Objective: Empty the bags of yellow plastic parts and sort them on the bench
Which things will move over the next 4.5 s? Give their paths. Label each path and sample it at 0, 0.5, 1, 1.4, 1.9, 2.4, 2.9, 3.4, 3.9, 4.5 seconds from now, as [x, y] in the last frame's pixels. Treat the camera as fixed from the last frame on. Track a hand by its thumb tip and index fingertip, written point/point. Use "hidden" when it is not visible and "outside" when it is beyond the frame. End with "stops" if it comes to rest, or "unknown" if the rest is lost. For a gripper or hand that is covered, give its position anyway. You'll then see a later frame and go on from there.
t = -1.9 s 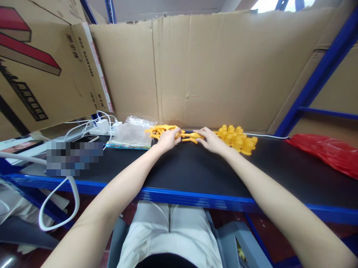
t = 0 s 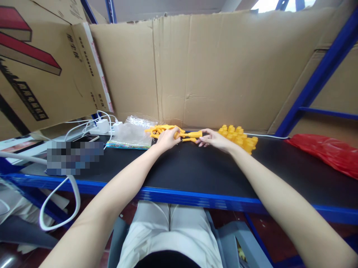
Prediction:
right hand: [198, 138]/[198, 133] [198, 133]/[199, 139] [198, 134]/[199, 137] [199, 130]/[202, 140] [198, 131]/[197, 140] [196, 137]/[197, 135] [197, 136]/[197, 138] [199, 131]/[199, 141] [196, 135]/[196, 134] [198, 132]/[198, 139]

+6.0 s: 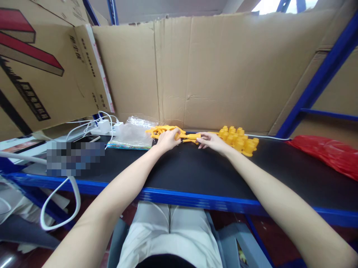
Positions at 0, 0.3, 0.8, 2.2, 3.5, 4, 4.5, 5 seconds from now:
yellow plastic corkscrew: [192, 136] [192, 137] [194, 135] [210, 134] stops
yellow corkscrew T-handle: [191, 141] [191, 141] [191, 141] [191, 141] [190, 141] [179, 145] [182, 140] [181, 139]
yellow flared corkscrew sleeve: hidden hidden hidden hidden [228, 144] [203, 145] [202, 142] [201, 141]
left hand: [180, 139]/[179, 134] [180, 139]/[179, 134] [181, 139]/[181, 127] [180, 139]/[181, 131] [183, 138]/[186, 139] [181, 129]/[180, 129] [188, 143]/[183, 145] [177, 140]/[176, 140]
right hand: [196, 139]/[195, 135] [197, 139]/[195, 136] [197, 139]/[197, 133] [213, 140]/[214, 135] [225, 140]/[226, 136] [201, 147]/[203, 144] [200, 148]/[203, 146] [201, 147]/[201, 143]

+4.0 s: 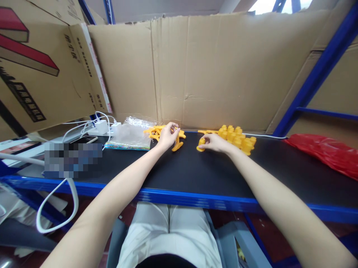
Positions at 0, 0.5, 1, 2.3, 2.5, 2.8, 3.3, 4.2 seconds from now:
yellow corkscrew T-handle: [177, 144] [180, 140] [179, 139] stops
yellow flared corkscrew sleeve: [201, 144] [200, 142] [199, 141] [196, 137] stops
left hand: [179, 129]/[178, 128] [186, 143]/[181, 145] [175, 140]/[175, 140] [179, 139]/[179, 136] stops
right hand: [199, 147]/[202, 144] [199, 148]/[201, 145] [199, 146]/[200, 143] [198, 141]/[196, 132] [199, 138]/[199, 133] [199, 130]/[200, 137] stops

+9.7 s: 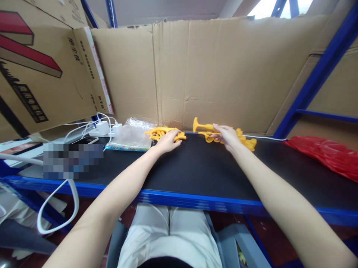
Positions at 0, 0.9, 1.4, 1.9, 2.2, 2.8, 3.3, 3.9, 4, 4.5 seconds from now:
yellow corkscrew T-handle: [214, 128] [201, 131] stops
yellow flared corkscrew sleeve: [199, 125] [202, 137] [204, 137] [204, 137] [204, 137] [204, 137] [204, 137] [204, 137] [204, 137] hidden
yellow flared corkscrew sleeve: hidden hidden hidden [223, 143] [210, 146] [199, 144] [198, 142] [195, 145] [196, 146] [200, 141]
yellow corkscrew T-handle: hidden [181, 137] [181, 137] [182, 138] [184, 140] [184, 143] stops
left hand: [181, 141]/[182, 132] [173, 145]/[182, 144] [177, 145]/[180, 147] [177, 146]/[181, 146] [178, 147]/[183, 147] [189, 152]/[187, 148] [187, 150]/[187, 144] [185, 149]/[183, 142] [185, 149]/[183, 141] [183, 146]/[186, 141]
right hand: [212, 125]/[213, 128] [201, 140]/[202, 136] [224, 131]/[222, 130] [224, 138]/[223, 137] [209, 141]/[211, 142] [194, 151]/[199, 147] [192, 148]/[197, 146] [194, 151]/[195, 150] [196, 152]/[197, 151] [199, 148]/[202, 145]

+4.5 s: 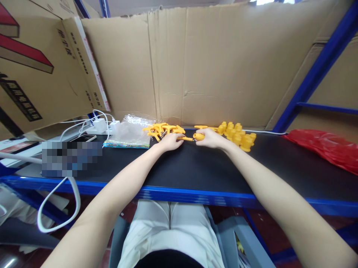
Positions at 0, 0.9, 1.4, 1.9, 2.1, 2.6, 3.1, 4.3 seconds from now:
yellow corkscrew T-handle: [185, 138] [183, 144] [177, 137] [177, 137] [181, 136] stops
left hand: [183, 142]/[185, 137] [183, 144]/[181, 146] [175, 141]/[174, 136] [176, 140]/[177, 136] [180, 141]/[182, 137] [176, 138]/[178, 135] stops
right hand: [198, 143]/[201, 141] [197, 138]/[199, 137] [201, 142]/[203, 142] [200, 141]/[201, 141] [199, 141]/[200, 141] [195, 137]/[196, 132] [195, 135]/[195, 134] [196, 133]/[194, 130]

